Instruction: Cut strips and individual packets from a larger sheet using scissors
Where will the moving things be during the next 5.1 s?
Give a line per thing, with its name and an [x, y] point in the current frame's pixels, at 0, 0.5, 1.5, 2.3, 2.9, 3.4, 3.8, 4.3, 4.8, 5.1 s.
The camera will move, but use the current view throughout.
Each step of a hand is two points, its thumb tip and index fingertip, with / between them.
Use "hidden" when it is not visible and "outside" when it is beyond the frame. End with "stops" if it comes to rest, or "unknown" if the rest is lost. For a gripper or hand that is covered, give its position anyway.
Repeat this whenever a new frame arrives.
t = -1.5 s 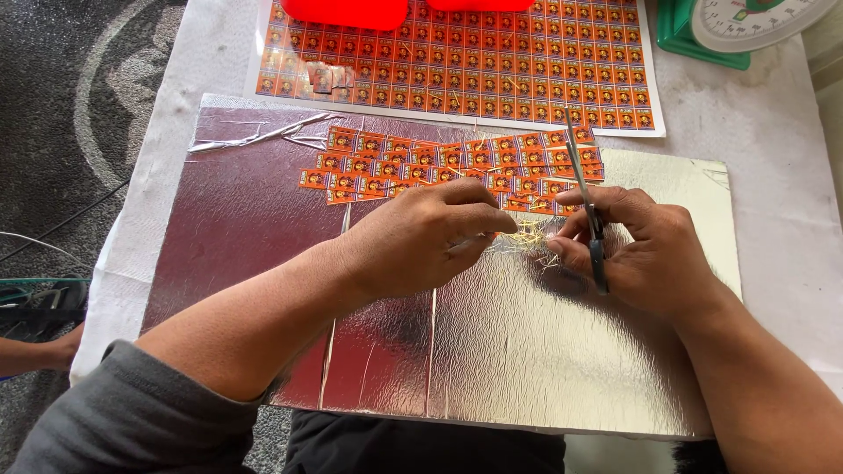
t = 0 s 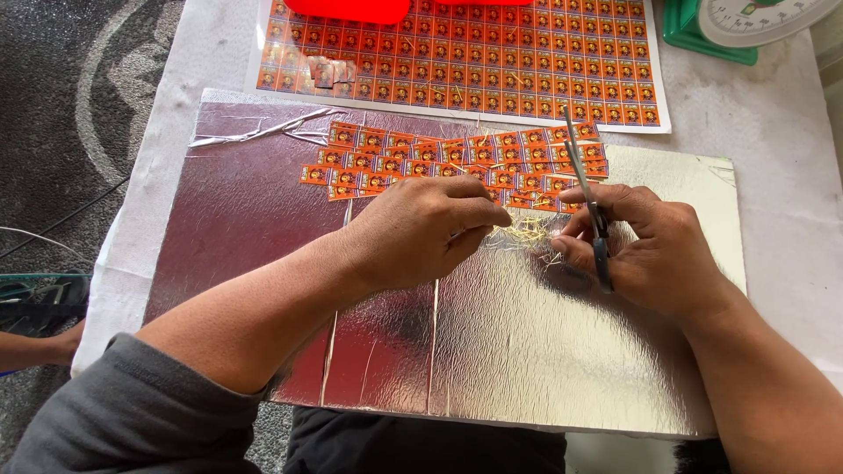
black-handled scissors: [591, 208] [592, 209] [592, 210] [592, 208] [592, 208] [594, 208] [588, 225] [566, 246] [560, 252] [558, 253]
small stack of orange printed packets: hidden hidden hidden [482, 190] [472, 177] [475, 182] [492, 185] [498, 192] stops
left hand: [485, 223]/[508, 227] [487, 224]/[505, 231] [485, 202]/[503, 197] [482, 185]/[492, 178] [463, 160]/[486, 164] [484, 189]/[486, 168] [495, 190]/[499, 191] [493, 188]/[499, 197] [495, 192]/[498, 201] [495, 193]/[500, 204]
right hand: [559, 247]/[563, 196] [559, 248]/[563, 198] [560, 250]/[562, 199] [560, 249]/[564, 200] [559, 251]/[564, 199] [560, 251]/[564, 201] [562, 282]/[559, 229] [556, 306]/[537, 256] [550, 309]/[528, 265] [548, 311]/[528, 267]

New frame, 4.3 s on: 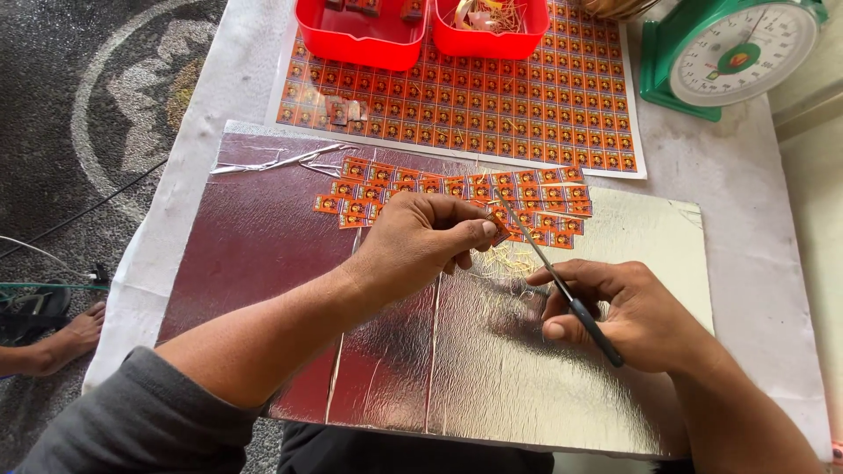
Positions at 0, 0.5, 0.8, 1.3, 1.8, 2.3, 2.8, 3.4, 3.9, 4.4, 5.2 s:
black-handled scissors: [556, 279] [551, 285] [548, 285] [547, 284] [545, 283] [545, 285] [544, 283] [546, 284] [545, 284] [544, 282] [562, 258]
right hand: [547, 333]/[530, 287] [541, 336]/[522, 294] [540, 338]/[521, 297] [529, 341]/[518, 294] [530, 341]/[521, 295] [530, 340]/[521, 294] [531, 337]/[525, 292] [532, 342]/[524, 298] [530, 344]/[521, 297] [530, 339]/[522, 296] [544, 310]/[544, 271]

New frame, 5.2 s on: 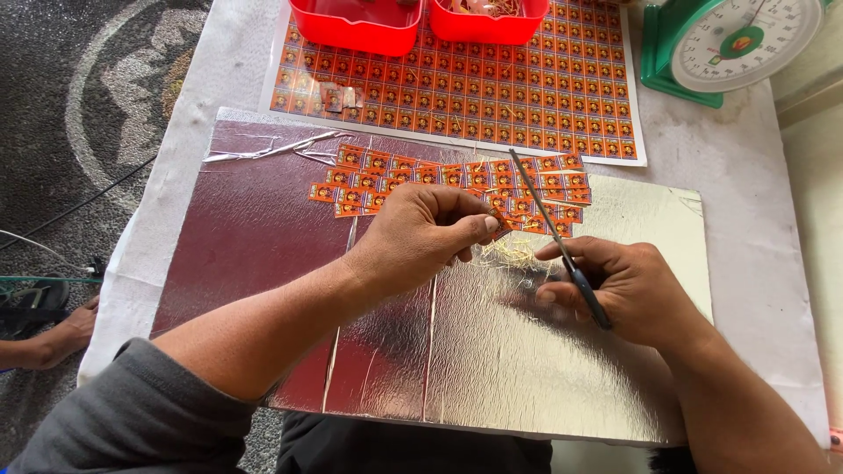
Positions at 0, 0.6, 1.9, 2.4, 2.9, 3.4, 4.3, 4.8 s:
black-handled scissors: [561, 246] [573, 244] [572, 247] [572, 247] [598, 225] [588, 226] stops
small stack of orange printed packets: [499, 226] [391, 32] hidden hidden hidden hidden hidden hidden
left hand: [489, 226]/[497, 221] [388, 39]/[397, 34] [357, 133]/[367, 86] [356, 231]/[349, 168] [427, 217]/[454, 147] [416, 187]/[445, 146] [414, 174]/[435, 152] [411, 187]/[428, 157]
right hand: [543, 299]/[543, 259] [557, 291]/[550, 256] [562, 290]/[551, 257] [559, 293]/[549, 258] [579, 268]/[592, 213] [574, 270]/[587, 222] [572, 268]/[584, 226] [568, 275]/[580, 226]

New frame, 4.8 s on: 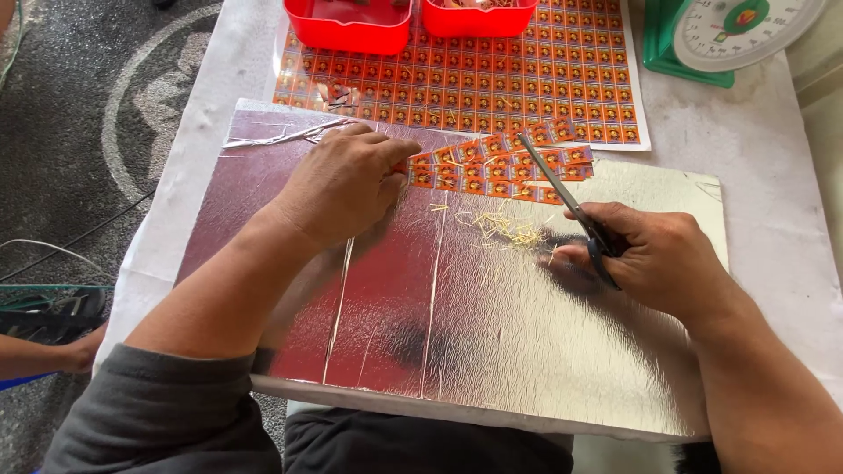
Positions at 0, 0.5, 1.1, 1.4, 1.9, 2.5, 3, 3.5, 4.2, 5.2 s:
black-handled scissors: [578, 213] [572, 209] [568, 209] [568, 209] [568, 210] [602, 184] [622, 174] [605, 193] [577, 194] [564, 167]
bunch of orange printed strips: [445, 167] [437, 184] [432, 175] [432, 182] [437, 205] [439, 193] [443, 184] [438, 177] [472, 193] [505, 212]
left hand: [401, 179]/[419, 148] [385, 192]/[416, 156] [382, 194]/[411, 157] [384, 198]/[421, 162] [396, 220]/[431, 181] [401, 203]/[415, 194] [400, 194]/[415, 186] [415, 209]/[407, 217] [448, 217]/[436, 237] [466, 242]/[476, 257]
right hand: [564, 262]/[576, 212] [565, 261]/[580, 212] [564, 264]/[575, 213] [565, 262]/[576, 214] [563, 261]/[573, 216] [577, 235]/[597, 203] [594, 221]/[624, 190] [584, 228]/[630, 213] [599, 212]/[604, 200] [573, 206]/[565, 203]

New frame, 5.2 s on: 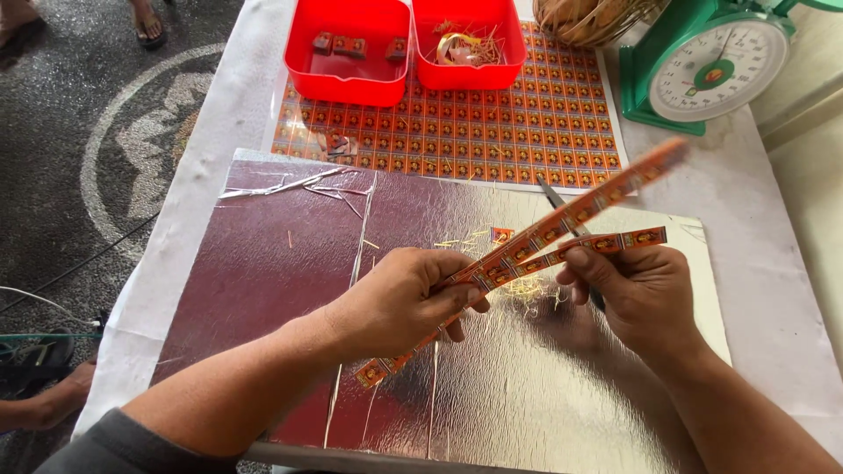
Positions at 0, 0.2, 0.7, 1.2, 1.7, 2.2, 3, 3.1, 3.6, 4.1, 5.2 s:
bunch of orange printed strips: [507, 261] [490, 252] [500, 239] [509, 243] [508, 249] [486, 232] [491, 243] [493, 244] [503, 254] [513, 273] [509, 269]
left hand: [473, 295]/[483, 309] [472, 286]/[476, 299] [465, 280]/[473, 289] [459, 278]/[462, 290] [457, 280]/[455, 290] [468, 269]/[472, 275] [475, 283]/[475, 285] [471, 283]/[475, 285] [470, 290]/[476, 288] [475, 297]/[466, 306] [468, 298]/[472, 304]
right hand: [575, 256]/[566, 252] [602, 244]/[607, 247] [578, 263]/[594, 214] [610, 257]/[620, 218] [659, 223]/[673, 222] [558, 272]/[562, 239] [555, 294]/[550, 273] [570, 317]/[553, 296] [548, 247]/[531, 194] [559, 247]/[555, 240] [539, 280]/[530, 243]

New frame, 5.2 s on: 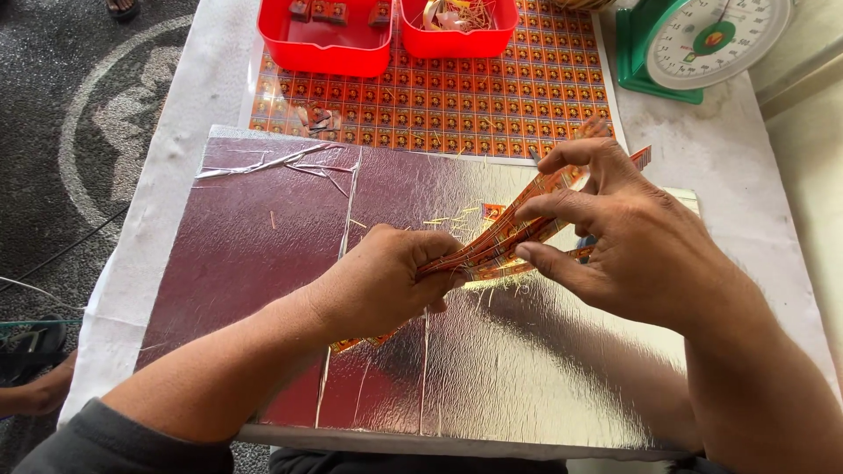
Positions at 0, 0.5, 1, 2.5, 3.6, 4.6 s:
bunch of orange printed strips: [498, 246] [489, 235] [472, 228] [498, 199] [541, 279] [352, 157]
left hand: [457, 277]/[461, 282] [456, 267]/[455, 271] [458, 270]/[456, 271] [462, 257]/[460, 255] [494, 338]/[476, 322] [345, 204]/[361, 188]
right hand: [528, 256]/[519, 219] [584, 245]/[579, 233] [482, 260]/[468, 248] [497, 229]/[486, 193] [486, 295]/[486, 266] [545, 185]/[573, 103]

